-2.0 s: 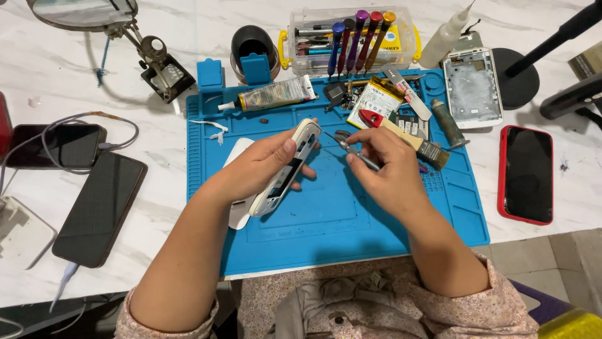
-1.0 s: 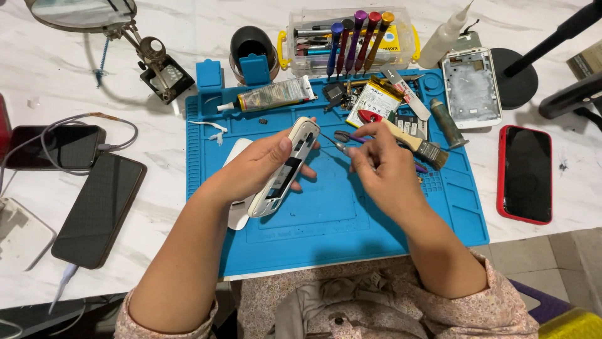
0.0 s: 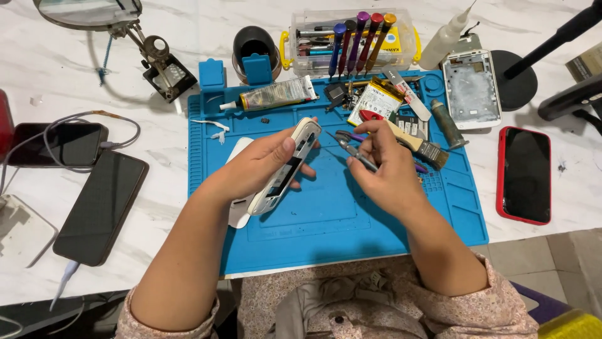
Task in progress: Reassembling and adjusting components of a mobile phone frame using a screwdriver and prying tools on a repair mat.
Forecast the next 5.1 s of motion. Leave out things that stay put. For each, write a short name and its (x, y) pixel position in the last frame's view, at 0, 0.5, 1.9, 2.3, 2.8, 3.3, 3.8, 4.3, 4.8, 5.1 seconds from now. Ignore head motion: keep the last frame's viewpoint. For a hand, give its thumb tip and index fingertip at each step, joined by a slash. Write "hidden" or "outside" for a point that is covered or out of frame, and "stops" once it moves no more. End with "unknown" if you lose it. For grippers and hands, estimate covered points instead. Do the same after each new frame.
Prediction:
white smartphone (screen and board): (286, 167) (286, 166) (285, 166) (285, 166) (294, 155) (295, 162) (273, 148) (283, 156) (281, 154) (274, 148)
white phone mid-frame: (287, 168) (287, 167) (286, 167) (287, 167) (283, 160) (279, 154) (275, 148) (283, 156) (281, 154) (274, 148)
silver precision screwdriver: (358, 156) (358, 157) (357, 155) (358, 156) (355, 158) (349, 164) (354, 148) (361, 147) (332, 177) (327, 206)
left hand: (296, 140)/(313, 125) (297, 139)/(316, 125) (294, 137)/(315, 125) (295, 139)/(315, 125) (319, 187)/(319, 123) (309, 187)/(323, 141) (278, 122)/(293, 99) (281, 120)/(317, 124) (263, 113)/(320, 118) (246, 108)/(303, 98)
right hand: (355, 160)/(360, 134) (348, 155)/(347, 145) (351, 154)/(349, 142) (348, 154)/(346, 142) (349, 159)/(344, 145) (344, 163)/(339, 152) (352, 146)/(350, 134) (352, 147)/(345, 132) (328, 181)/(325, 171) (356, 145)/(355, 136)

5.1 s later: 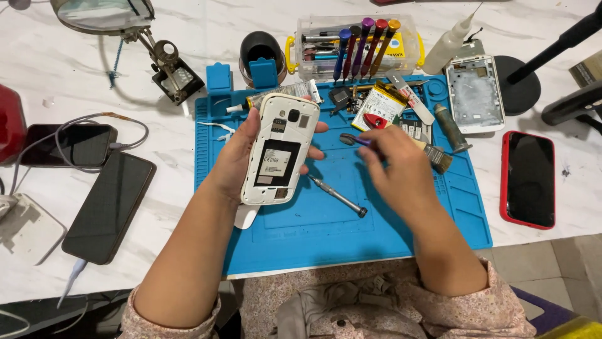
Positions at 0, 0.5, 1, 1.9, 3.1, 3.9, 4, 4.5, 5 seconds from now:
white smartphone (screen and board): (279, 150) (287, 159) (306, 167) (309, 168) (308, 170) (317, 181) (320, 183) stops
white phone mid-frame: (279, 150) (289, 161) hidden hidden hidden hidden hidden hidden hidden
flat metal pry tool with red label: (411, 98) (411, 98) (417, 99) (353, 203) (364, 233) (418, 246) (411, 249) (362, 262) (351, 252)
left hand: (254, 110)/(308, 101) (287, 137)/(289, 84) (319, 153)/(291, 126) (328, 157)/(295, 143) (319, 150)/(295, 132) (345, 188)/(319, 161) (346, 190)/(324, 164) (340, 190)/(323, 170) (339, 181)/(319, 168)
right hand: (360, 147)/(359, 139) (448, 109)/(449, 99) (425, 112)/(427, 103) (338, 168)/(335, 173) (347, 211)/(347, 210) (375, 215)/(384, 215) (369, 213)/(377, 215) (344, 215)/(347, 213) (344, 198)/(341, 201)

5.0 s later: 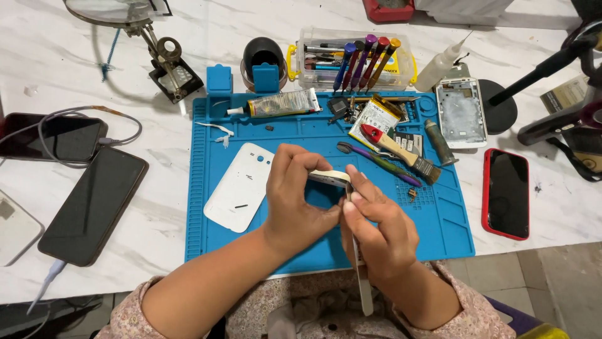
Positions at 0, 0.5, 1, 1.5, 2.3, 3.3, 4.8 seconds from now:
white smartphone (screen and board): (326, 189) (334, 196) (350, 191) (355, 198) (354, 197) (350, 197) (352, 190)
flat metal pry tool with red label: (358, 252) (411, 242) (456, 259) (419, 258) (406, 257) (435, 265) (423, 200)
left hand: (343, 185)/(325, 171) (356, 202)/(334, 172) (362, 217)/(339, 167) (350, 202)/(342, 178) (357, 217)/(346, 172) (347, 214)/(345, 171) (348, 202)/(354, 156)
right hand: (348, 201)/(346, 203) (366, 206)/(376, 210) (403, 225)/(411, 224) (381, 217)/(381, 222) (376, 214)/(379, 214) (389, 226)/(404, 223) (379, 173)/(385, 172)

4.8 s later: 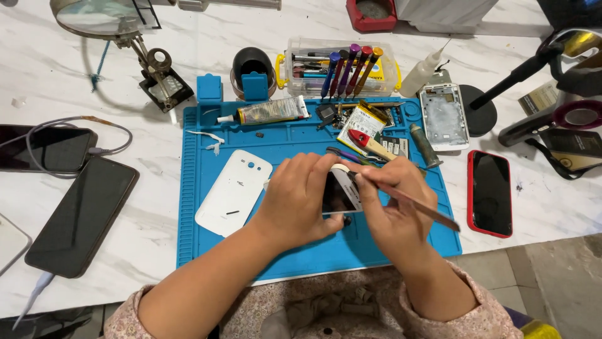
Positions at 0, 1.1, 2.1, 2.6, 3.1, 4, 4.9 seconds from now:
white smartphone (screen and board): (339, 191) (337, 200) (330, 195) (288, 153) (260, 145) (268, 151) (261, 145)
white phone mid-frame: (349, 185) hidden (319, 189) (319, 189) (319, 189) (319, 189) (362, 180)
flat metal pry tool with red label: (404, 199) (435, 208) (410, 188) (403, 182) (408, 176) (384, 181) (384, 181)
left hand: (336, 203)/(338, 159) (340, 213)/(358, 175) (340, 217)/(341, 161) (308, 172)/(290, 113) (231, 118)/(281, 100) (231, 127)/(293, 103) (223, 126)/(267, 99)
right hand: (363, 174)/(368, 173) (381, 194)/(389, 193) (375, 179)/(377, 177) (367, 178)/(370, 177) (389, 175)/(400, 160) (331, 223)/(336, 168) (363, 195)/(393, 146)

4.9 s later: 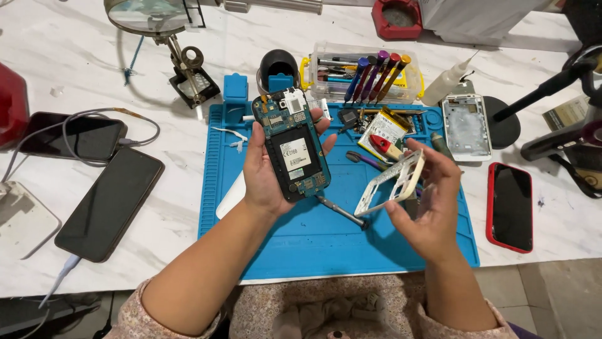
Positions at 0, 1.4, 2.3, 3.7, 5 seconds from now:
white smartphone (screen and board): (292, 145) (316, 159) (318, 163) (332, 168) (372, 242)
white phone mid-frame: (390, 185) (314, 153) (316, 158) (332, 165) (373, 243)
left hand: (257, 124)/(299, 100) (282, 144)/(323, 123) (273, 126)/(331, 129) (291, 137)/(326, 127) (356, 232)/(359, 234)
right hand: (390, 200)/(424, 153) (307, 184)/(326, 139) (321, 191)/(342, 149) (316, 220)/(311, 196) (375, 269)/(391, 249)

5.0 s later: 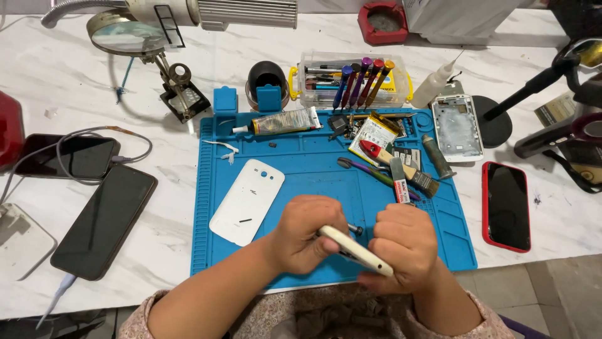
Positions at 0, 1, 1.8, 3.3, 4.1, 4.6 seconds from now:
white smartphone (screen and board): (356, 250) (349, 240) (361, 225) (348, 238) (375, 224) (362, 216)
white phone mid-frame: (356, 252) (361, 265) (368, 237) (357, 274) (377, 234) (369, 238)
left hand: (335, 243)/(344, 242) (343, 222)/(318, 246) (339, 256)/(311, 221) (346, 286)/(352, 252) (358, 262)/(348, 222) (367, 220)/(354, 234)
right hand: (358, 279)/(377, 256) (384, 284)/(367, 256) (444, 244)/(416, 230) (378, 285)/(363, 260) (452, 234)/(420, 231) (385, 254)/(386, 228)

